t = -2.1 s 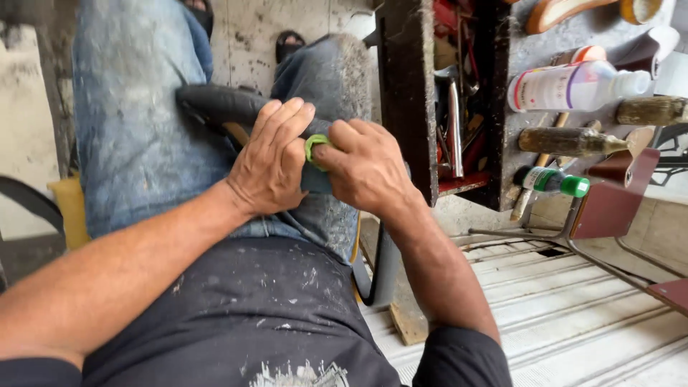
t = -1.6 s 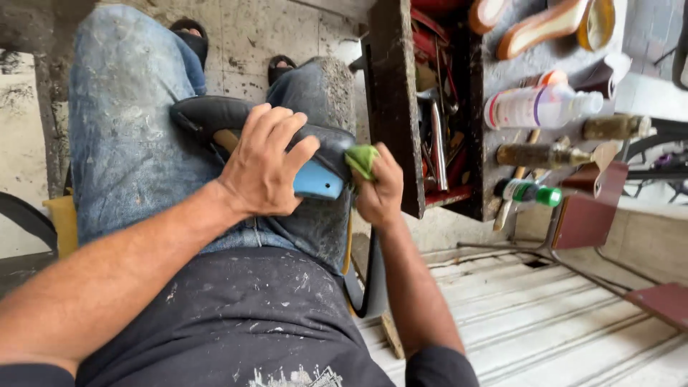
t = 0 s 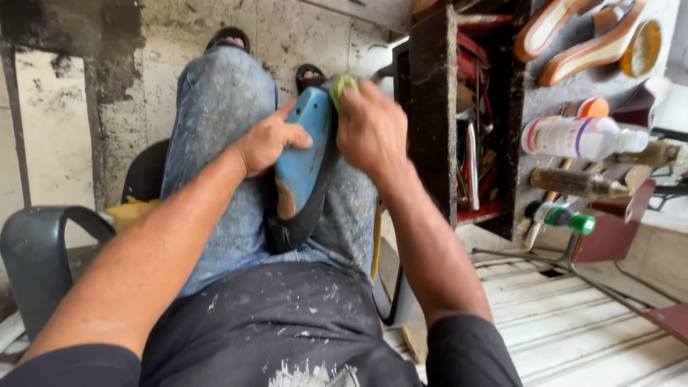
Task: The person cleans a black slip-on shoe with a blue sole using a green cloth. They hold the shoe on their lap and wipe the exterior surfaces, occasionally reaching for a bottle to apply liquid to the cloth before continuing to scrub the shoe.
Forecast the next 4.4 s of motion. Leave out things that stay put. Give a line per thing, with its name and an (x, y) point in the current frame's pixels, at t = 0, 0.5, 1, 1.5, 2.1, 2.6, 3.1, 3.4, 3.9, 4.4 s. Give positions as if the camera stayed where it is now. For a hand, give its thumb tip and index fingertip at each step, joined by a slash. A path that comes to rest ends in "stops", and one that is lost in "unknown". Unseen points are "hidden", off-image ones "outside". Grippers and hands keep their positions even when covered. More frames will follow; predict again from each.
black bow shoe on blue last: (304, 167) (307, 164) (312, 159) (309, 154) (307, 159) (307, 151) (287, 191) (296, 216) (316, 228) (410, 219)
green cloth: (343, 89) (344, 145) (344, 166) (344, 156) (352, 97) (310, 240) (374, 166) (361, 172) (357, 201) (432, 244)
left hand: (312, 142)/(321, 118) (307, 141)/(319, 121) (299, 134)/(315, 139) (302, 139)/(313, 122) (310, 138)/(318, 117) (302, 122)/(311, 112) (276, 257)/(239, 141) (288, 272)/(264, 192) (317, 275)/(294, 188) (414, 263)/(431, 164)
right hand: (340, 103)/(344, 109) (351, 153)/(339, 151) (344, 174)/(353, 190) (340, 162)/(343, 177) (351, 109)/(353, 118) (321, 245)/(321, 250) (376, 164)/(366, 165) (357, 175)/(352, 171) (350, 209)/(343, 205) (456, 256)/(426, 250)

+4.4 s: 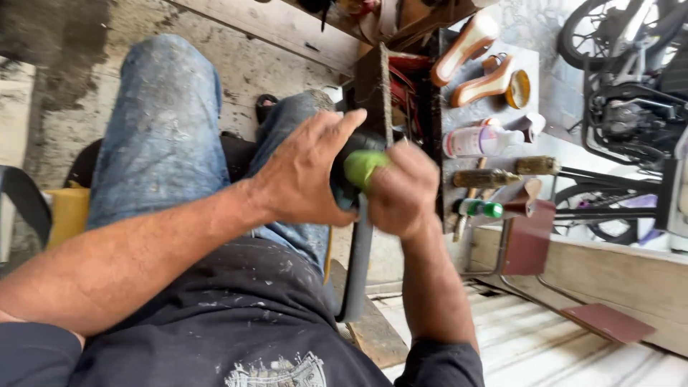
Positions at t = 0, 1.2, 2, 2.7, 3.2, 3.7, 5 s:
black bow shoe on blue last: (349, 161) (269, 130) (269, 163) (262, 167) (253, 163) (256, 159) (277, 182)
green cloth: (365, 168) (338, 139) (339, 139) (339, 132) (282, 182) (318, 154) (311, 160)
left hand: (355, 206)/(362, 110) (283, 180)/(238, 70) (265, 219)/(247, 138) (269, 188)/(268, 148) (268, 167)/(277, 159) (255, 154)/(269, 152) (278, 227)/(279, 155)
right hand: (382, 172)/(361, 177) (336, 144)/(337, 152) (339, 148)/(344, 152) (337, 140)/(337, 144) (289, 194)/(289, 198) (320, 161)/(318, 174) (313, 169)/(309, 168)

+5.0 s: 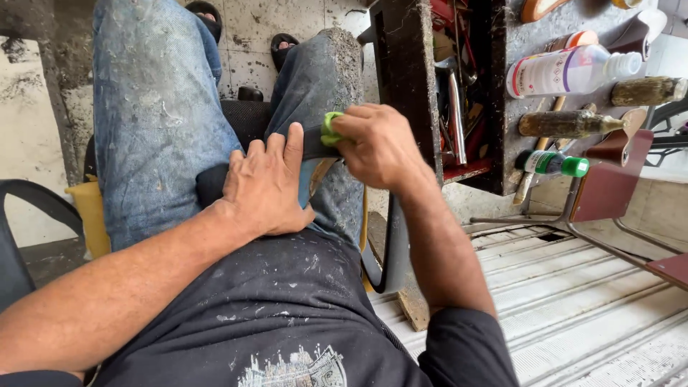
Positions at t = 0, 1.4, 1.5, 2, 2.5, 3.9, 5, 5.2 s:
black bow shoe on blue last: (296, 159) (288, 150) (284, 145) (287, 148) (284, 153) (281, 142) (283, 149) (279, 150)
green cloth: (332, 128) (335, 130) (331, 143) (331, 114) (321, 97) (371, 94) (344, 121) (337, 127)
left hand: (303, 210)/(294, 125) (303, 180)/(278, 120) (298, 176)/(274, 116) (296, 179)/(275, 121) (308, 181)/(277, 123) (295, 164)/(275, 106) (326, 108)/(331, 104) (325, 109)/(330, 104)
right hand: (335, 139)/(330, 139) (337, 138)/(338, 149) (334, 150)/(337, 162) (333, 124)/(340, 133) (325, 110)/(331, 115) (375, 108)/(375, 109) (357, 128)/(350, 134) (344, 132)/(343, 140)

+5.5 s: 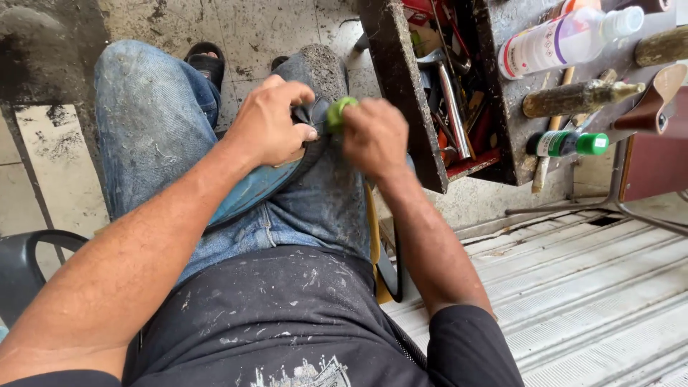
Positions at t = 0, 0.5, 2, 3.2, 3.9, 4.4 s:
black bow shoe on blue last: (271, 174) hidden (301, 145) (272, 169) (255, 167) (146, 140)
green cloth: (341, 112) (318, 110) (327, 148) (337, 143) (312, 139) (215, 206)
left hand: (310, 133)/(312, 105) (305, 129)/(297, 144) (293, 151)/(302, 128) (296, 112)/(303, 108) (260, 207)/(269, 135) (124, 167)/(145, 174)
right hand: (350, 116)/(348, 123) (325, 110)/(319, 118) (334, 158)/(337, 163) (338, 146)/(338, 155) (321, 159)/(325, 171) (241, 195)/(248, 202)

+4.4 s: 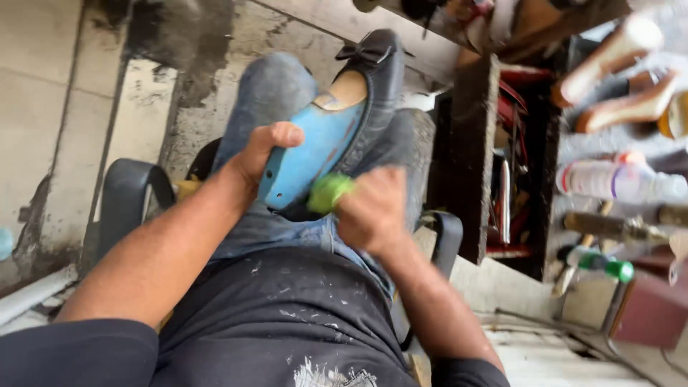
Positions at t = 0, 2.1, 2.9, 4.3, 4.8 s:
black bow shoe on blue last: (333, 127) outside hidden hidden hidden
black bow shoe on blue last: hidden outside (313, 145) stops
green cloth: (330, 193) (356, 171) (527, 222) (458, 222) (476, 233)
left hand: (309, 138)/(313, 149) outside (294, 179)/(294, 133) (479, 197)/(480, 178) (474, 207)/(482, 195)
right hand: (357, 194)/(355, 202) (358, 172)/(366, 179) (541, 231)/(517, 191) (465, 208)/(453, 204) (524, 231)/(516, 211)

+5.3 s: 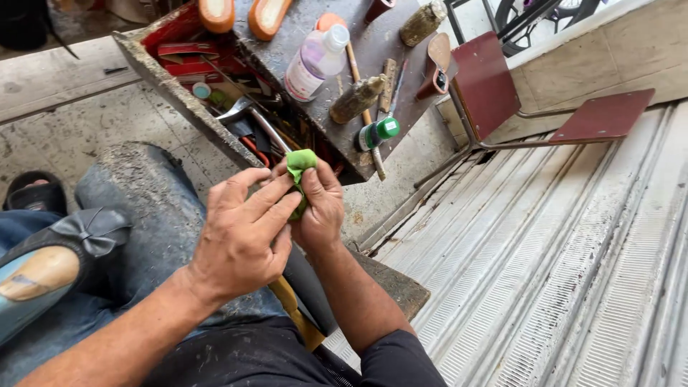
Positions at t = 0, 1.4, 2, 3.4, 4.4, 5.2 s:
black bow shoe on blue last: (38, 277) (38, 277) hidden hidden (95, 329) (53, 367)
green cloth: (300, 172) (340, 138) (330, 162) (287, 205) (47, 313) (66, 343)
clear plastic bottle with purple-striped label: (315, 62) (275, 113) (277, 69) (313, 65) stops
left hand: (290, 220)/(301, 193) (263, 118)/(274, 84) (315, 78)/(320, 68) (244, 124)/(238, 52) outside outside
right hand: (308, 167)/(294, 153) (331, 142)/(331, 127) (339, 143)/(338, 132) (295, 201)/(285, 187) (75, 300)/(46, 310) (79, 361)/(60, 363)

